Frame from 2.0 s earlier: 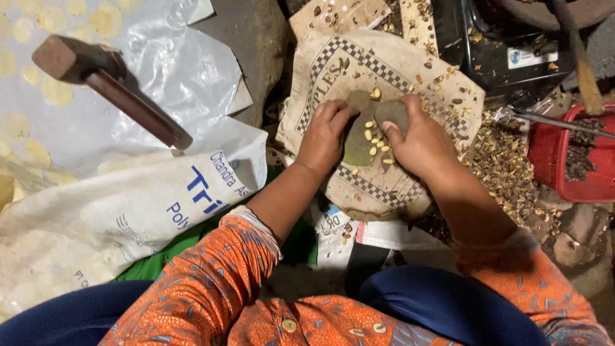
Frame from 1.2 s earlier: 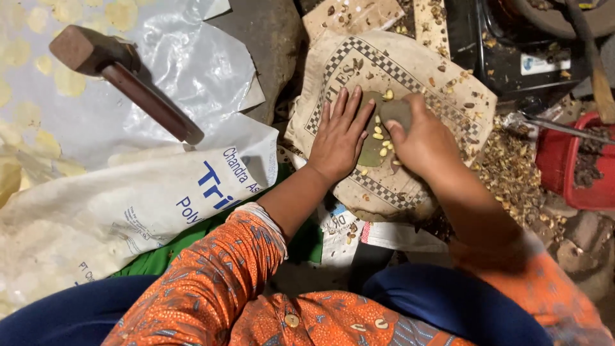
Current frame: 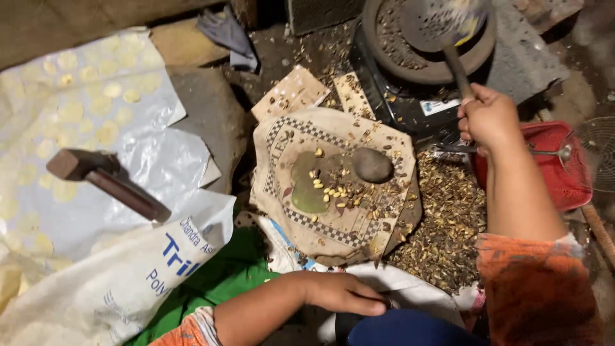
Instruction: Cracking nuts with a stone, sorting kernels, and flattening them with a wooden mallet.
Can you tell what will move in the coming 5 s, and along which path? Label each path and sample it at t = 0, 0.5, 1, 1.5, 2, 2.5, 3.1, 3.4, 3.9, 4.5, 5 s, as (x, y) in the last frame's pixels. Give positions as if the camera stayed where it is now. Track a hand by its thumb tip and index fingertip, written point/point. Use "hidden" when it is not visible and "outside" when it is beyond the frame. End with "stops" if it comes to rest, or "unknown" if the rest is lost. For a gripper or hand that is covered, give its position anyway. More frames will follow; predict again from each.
slotted metal spatula with wooden handle: (452, 56) (468, 72) (482, 48) (466, 73) (446, 114) stops
left hand: (375, 311)/(380, 310) (368, 317)/(389, 309) (367, 297)/(368, 317) (347, 291)/(342, 297) (313, 213)/(313, 203) (331, 200)/(329, 201) (344, 187)/(348, 193) (358, 199)/(358, 205) (347, 189)/(354, 204) (344, 213)/(349, 207) (301, 174)/(305, 179)
right hand: (468, 101)/(470, 87) (481, 104)/(473, 97) (472, 108)/(482, 89) (470, 104)/(484, 82) (359, 199)/(359, 197) (367, 208)/(367, 203) (372, 202)/(369, 196) (363, 186)/(357, 198) (358, 189)/(356, 208) (394, 190)/(390, 183) (373, 214)/(373, 207)

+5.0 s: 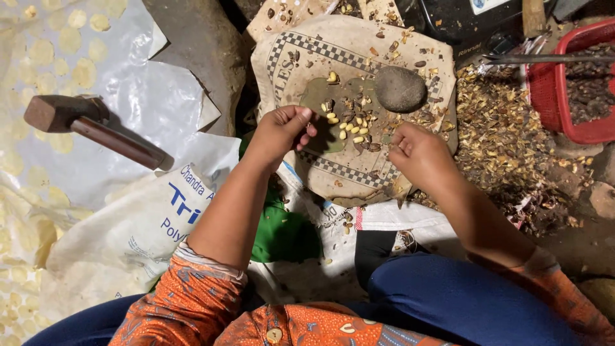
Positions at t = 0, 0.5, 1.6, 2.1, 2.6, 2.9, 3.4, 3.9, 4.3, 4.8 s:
white plastic sack with blue lettering: (139, 226) (139, 226) (139, 226) (139, 226) (139, 226) (139, 226) (139, 226) (139, 226) (136, 250) (45, 255)
handful of pale yellow kernels: (351, 128) (351, 128) (351, 128) (336, 128) (282, 143) (291, 147) (286, 148) outside outside outside
left hand: (308, 110)/(313, 117) (308, 117)/(317, 130) (276, 106)/(297, 95) (325, 127)/(332, 115) (290, 115)/(305, 109) (296, 128)/(310, 127) (308, 113)/(320, 115) outside outside (59, 94)/(65, 85)
right hand: (395, 154)/(396, 146) (339, 86)/(336, 85) (360, 135)/(362, 129) (356, 140)/(356, 129) (335, 109)/(340, 103) (331, 116)/(336, 111) (348, 131)/(340, 117) (113, 226)/(102, 210) (198, 209)/(206, 203) (112, 134)/(130, 109)

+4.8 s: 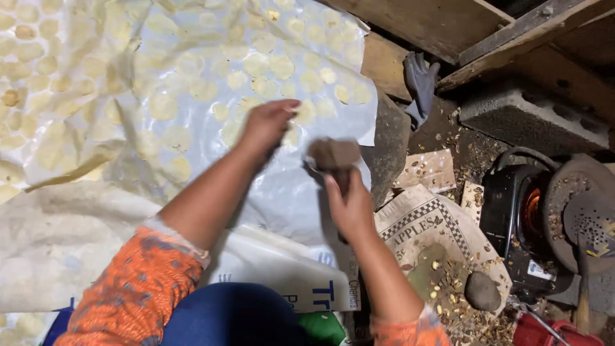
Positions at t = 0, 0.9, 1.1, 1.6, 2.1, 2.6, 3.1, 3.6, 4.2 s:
brown wooden mallet: (339, 175) (389, 116) (383, 131) (405, 118) (404, 103) (399, 108) (370, 123) (358, 127) (369, 112)
left hand: (291, 106)/(294, 102) (322, 133)/(325, 127) (332, 130)/(330, 130) (345, 125)/(344, 106) (316, 139)/(316, 137) (311, 138)/(315, 130) (322, 124)/(317, 132) (324, 131)/(318, 117) (325, 129)/(327, 122)
right hand: (326, 182)/(340, 171) (383, 120)/(386, 125) (367, 133)/(389, 134) (380, 116)/(395, 135) (391, 104)/(407, 114) (383, 110)/(406, 112) (355, 127)/(375, 129) (348, 134)/(368, 130) (356, 121)/(371, 128)

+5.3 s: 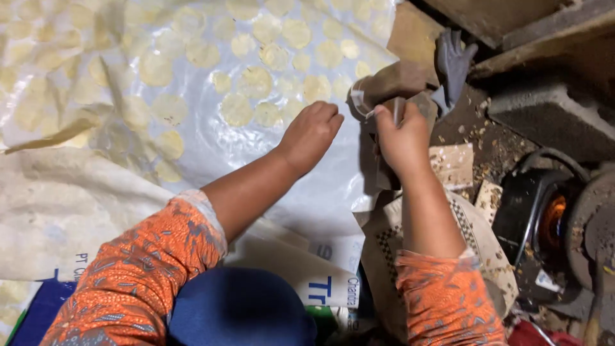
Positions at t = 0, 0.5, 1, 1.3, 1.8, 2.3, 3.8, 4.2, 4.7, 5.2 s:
brown wooden mallet: (394, 106) (375, 134) (492, 103) (411, 130) (391, 118) (491, 110) (366, 137) (485, 110) (391, 107) (376, 106)
left hand: (342, 121)/(339, 120) (324, 124)/(329, 99) (330, 109)/(322, 110) (339, 109)/(337, 102) (304, 125)/(299, 118) (334, 113)/(329, 107) (318, 165)/(319, 158) (328, 120)/(329, 101) (299, 133)/(298, 131) (295, 136)/(297, 137)
right hand: (376, 110)/(391, 119) (360, 136)/(384, 136) (461, 105)/(487, 132) (375, 131)/(391, 138) (371, 117)/(401, 115) (463, 99)/(484, 99) (354, 144)/(381, 130) (466, 113)/(459, 131) (362, 118)/(386, 120) (354, 115)/(379, 117)

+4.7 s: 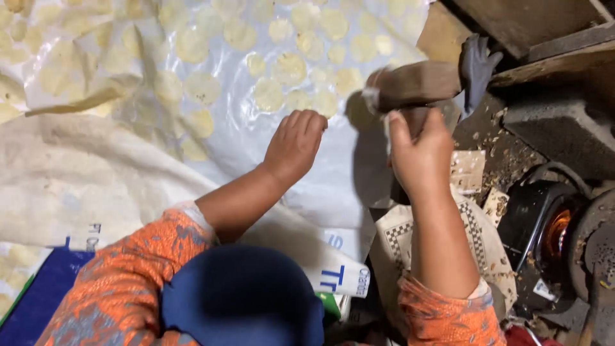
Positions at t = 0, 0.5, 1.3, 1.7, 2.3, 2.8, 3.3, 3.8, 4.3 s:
brown wooden mallet: (413, 110) (399, 107) (357, 119) (357, 119) (379, 135) (393, 133) (375, 143) (429, 209) (429, 209)
slotted metal spatula with wooden handle: (596, 300) (596, 300) (596, 300) (596, 300) (596, 300) (596, 300) (596, 300) (596, 300) (596, 321)
left hand: (324, 127)/(324, 125) (320, 129)/(321, 131) (315, 152)/(322, 140) (323, 172)/(323, 162) (326, 134)/(312, 81) (323, 138)/(311, 84) (318, 137)/(302, 77) (192, 292)/(214, 295) (293, 313)/(332, 311)
right hand: (387, 117)/(410, 121) (378, 114)/(402, 118) (459, 195)/(469, 175) (494, 276)/(501, 269) (365, 132)/(383, 134) (382, 130)/(398, 136) (361, 153)/(377, 155) (596, 336)/outside (551, 334)/(559, 327)

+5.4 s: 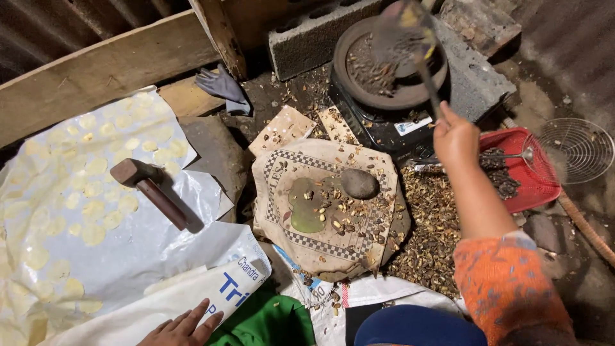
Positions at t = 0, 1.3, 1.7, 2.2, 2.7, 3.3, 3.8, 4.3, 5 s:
slotted metal spatula with wooden handle: (425, 72) (400, 113) stops
few pale yellow kernels: hidden (314, 209) (314, 209) (314, 209) (318, 203) (317, 186) (321, 191) (342, 186) (332, 190)
left hand: (208, 340)/(220, 316) outside/(213, 308) outside/(208, 308) outside/(207, 308) outside/(207, 308) outside/(226, 306) (301, 209)/(295, 199) (301, 197)/(307, 193) (314, 198)/(314, 189)
right hand: (442, 125)/(443, 110) (358, 176)/(360, 172) (334, 202)/(338, 202) (326, 217)/(329, 216) (319, 207)/(317, 205) (312, 191)/(314, 190) (316, 197)/(315, 196) (329, 194)/(333, 193) (324, 195)/(322, 192)

